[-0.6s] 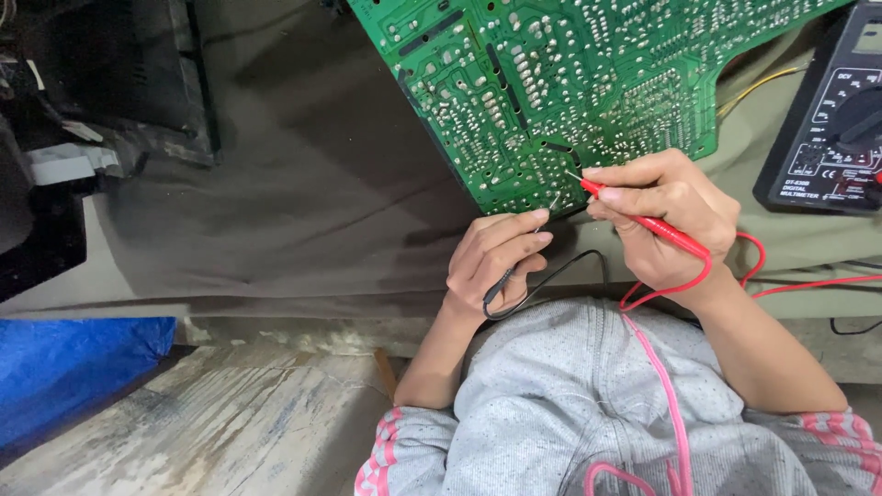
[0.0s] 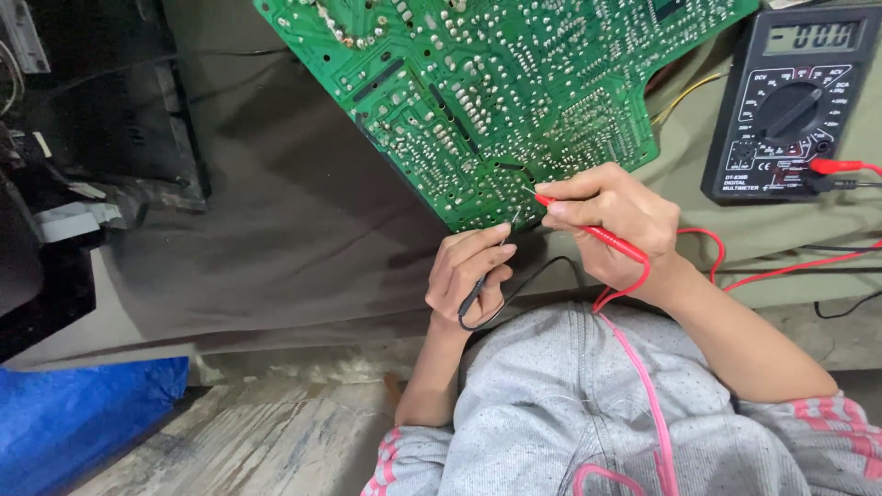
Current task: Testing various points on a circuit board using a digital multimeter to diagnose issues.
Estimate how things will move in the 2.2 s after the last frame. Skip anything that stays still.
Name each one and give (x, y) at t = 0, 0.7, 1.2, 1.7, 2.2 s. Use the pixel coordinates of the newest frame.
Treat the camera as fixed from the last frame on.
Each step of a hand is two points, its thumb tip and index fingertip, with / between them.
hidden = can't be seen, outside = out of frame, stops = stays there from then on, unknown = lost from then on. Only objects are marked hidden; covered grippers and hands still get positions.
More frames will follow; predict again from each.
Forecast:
green circuit board: (510, 69) (510, 69) (523, 42) (531, 22) (531, 22)
red multimeter probe: (590, 229) (718, 194) (721, 200) (770, 144) (697, 133)
black multimeter probe: (484, 276) (398, 262) (433, 309) (557, 303) (566, 219)
left hand: (510, 274)/(514, 248) (390, 265)/(436, 265) (451, 307)/(499, 287) (606, 337)/(589, 273) (580, 209)/(588, 200)
right hand: (543, 213)/(546, 213) (673, 180)/(670, 174) (671, 184)/(673, 189) (708, 134)/(743, 133) (645, 123)/(683, 111)

